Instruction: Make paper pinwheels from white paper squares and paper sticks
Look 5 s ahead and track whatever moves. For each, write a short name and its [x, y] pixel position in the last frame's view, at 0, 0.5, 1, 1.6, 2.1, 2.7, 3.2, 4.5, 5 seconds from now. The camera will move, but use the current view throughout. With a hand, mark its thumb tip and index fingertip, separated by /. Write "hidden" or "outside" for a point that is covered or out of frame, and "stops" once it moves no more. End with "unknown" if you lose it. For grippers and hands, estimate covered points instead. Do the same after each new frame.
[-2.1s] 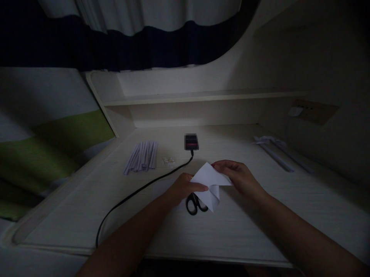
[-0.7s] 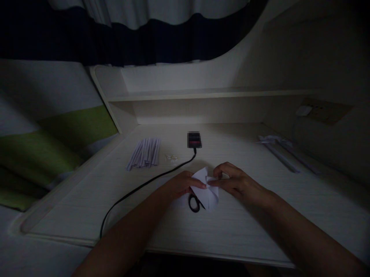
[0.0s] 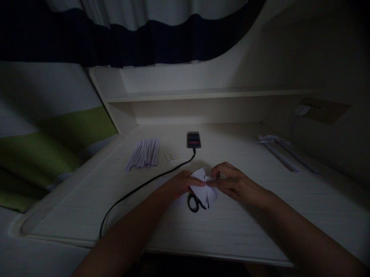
white paper pinwheel head: [204, 187] [205, 187] [205, 187] [208, 172] [209, 178] [209, 184] [206, 187] stops
left hand: [205, 185]/[205, 184] [206, 190]/[203, 190] [206, 190]/[202, 187] [208, 176]/[208, 179] [206, 182]/[205, 183] [207, 186]/[206, 186] [205, 187]/[205, 187] [206, 188]/[203, 188] [205, 191]/[201, 192]
right hand: [217, 186]/[206, 187] [208, 185]/[209, 181] [207, 191]/[202, 187] [210, 175]/[212, 176] [223, 160]/[218, 162] [216, 173]/[216, 173] [216, 185]/[209, 186] [215, 187]/[211, 188] [207, 189]/[204, 188]

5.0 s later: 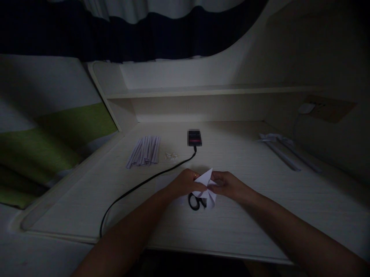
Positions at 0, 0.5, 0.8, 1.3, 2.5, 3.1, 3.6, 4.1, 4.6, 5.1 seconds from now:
white paper pinwheel head: [206, 187] [208, 178] [210, 170] [208, 171] stops
left hand: [206, 189]/[202, 190] [206, 172]/[207, 174] [210, 174]/[211, 171] [209, 174]/[210, 174] [205, 173]/[205, 174] [206, 174]/[206, 175] [207, 175]/[208, 175] [205, 171]/[206, 175] [206, 174]/[207, 175] [204, 175]/[206, 175]
right hand: [209, 188]/[205, 186] [210, 179]/[209, 177] [212, 173]/[214, 173] [210, 174]/[213, 176] [210, 172]/[209, 179] [207, 176]/[209, 179] [208, 175]/[210, 177] [208, 174]/[210, 178] [209, 174]/[210, 180] [210, 171]/[211, 178]

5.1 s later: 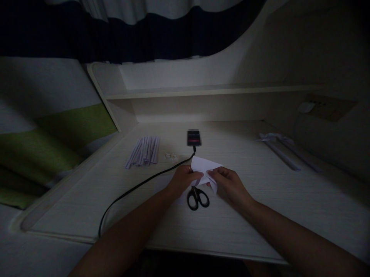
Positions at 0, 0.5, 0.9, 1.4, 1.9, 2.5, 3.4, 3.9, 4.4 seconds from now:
white paper pinwheel head: [205, 172] [205, 174] [210, 186] [206, 185] [206, 183] [204, 179] [204, 170] [208, 180] [209, 184]
left hand: [203, 175]/[204, 175] [204, 177]/[204, 179] [209, 189]/[207, 190] [206, 185]/[204, 186] [206, 184]/[203, 184] [205, 179]/[205, 180] [205, 172]/[204, 174] [207, 182]/[206, 183] [208, 187]/[204, 190]
right hand: [208, 172]/[209, 178] [212, 167]/[213, 169] [211, 173]/[209, 170] [214, 183]/[206, 183] [213, 182]/[205, 182] [213, 181]/[202, 179] [209, 171]/[211, 170] [209, 181]/[209, 180] [210, 186]/[208, 183]

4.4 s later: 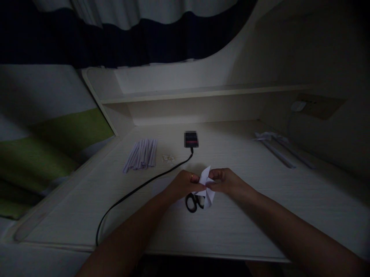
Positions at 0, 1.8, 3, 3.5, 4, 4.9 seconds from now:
white paper pinwheel head: [206, 185] hidden [200, 171] [200, 172] [199, 171] [203, 172]
black-handled scissors: hidden [226, 173] [222, 185] [223, 192] [226, 187] [230, 191]
right hand: [207, 187]/[206, 184] [214, 172]/[214, 169] [209, 179]/[206, 181] [209, 182]/[207, 183] [208, 180]/[211, 185] [209, 180]/[211, 187]

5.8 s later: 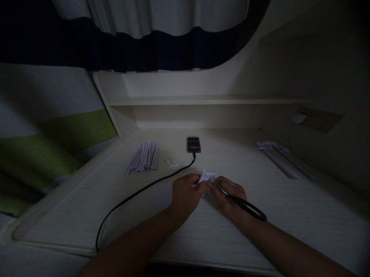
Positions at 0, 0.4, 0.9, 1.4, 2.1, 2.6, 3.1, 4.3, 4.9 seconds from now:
white paper pinwheel head: [206, 178] [205, 179] [204, 189] [204, 180] [204, 184] [202, 180] [205, 180] [204, 182] [205, 191]
black-handled scissors: [234, 199] [231, 190] [228, 207] [229, 190] [230, 200] [233, 198] [232, 198] [231, 195] [228, 206]
left hand: [203, 183]/[206, 183] [202, 183]/[205, 183] [201, 190]/[199, 196] [202, 183]/[205, 183] [201, 186]/[204, 189] [200, 180]/[203, 182] [202, 182]/[205, 183] [202, 184]/[204, 187] [201, 192]/[199, 198]
right hand: [211, 185]/[215, 195] [211, 182]/[216, 190] [211, 197]/[213, 201] [209, 182]/[215, 191] [213, 193]/[210, 194] [214, 190]/[210, 190] [212, 190]/[209, 189] [208, 186]/[212, 194] [209, 199]/[210, 202]

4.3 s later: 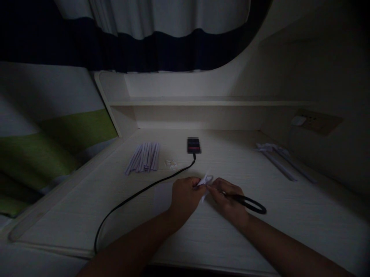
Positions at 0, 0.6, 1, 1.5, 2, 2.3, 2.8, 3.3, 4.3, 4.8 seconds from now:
white paper pinwheel head: [205, 184] [206, 193] [203, 191] [205, 183] [200, 172] [203, 175] [200, 173] [202, 175] [206, 185] [206, 181]
black-handled scissors: [232, 197] [229, 209] [229, 205] [229, 191] [241, 183] [233, 189] [241, 189] [233, 193] [227, 203] [228, 194]
left hand: [203, 186]/[205, 189] [201, 194]/[200, 200] [200, 191]/[198, 197] [203, 186]/[204, 190] [199, 173]/[200, 173] [203, 177]/[205, 176] [200, 175]/[201, 174] [201, 177]/[202, 179] [203, 186]/[206, 186] [203, 184]/[206, 187]
right hand: [209, 188]/[213, 196] [210, 201]/[211, 204] [208, 195]/[209, 201] [207, 184]/[213, 191] [220, 170]/[216, 169] [210, 181]/[210, 182] [221, 174]/[220, 166] [216, 186]/[213, 189] [214, 194]/[210, 196] [210, 183]/[214, 195]

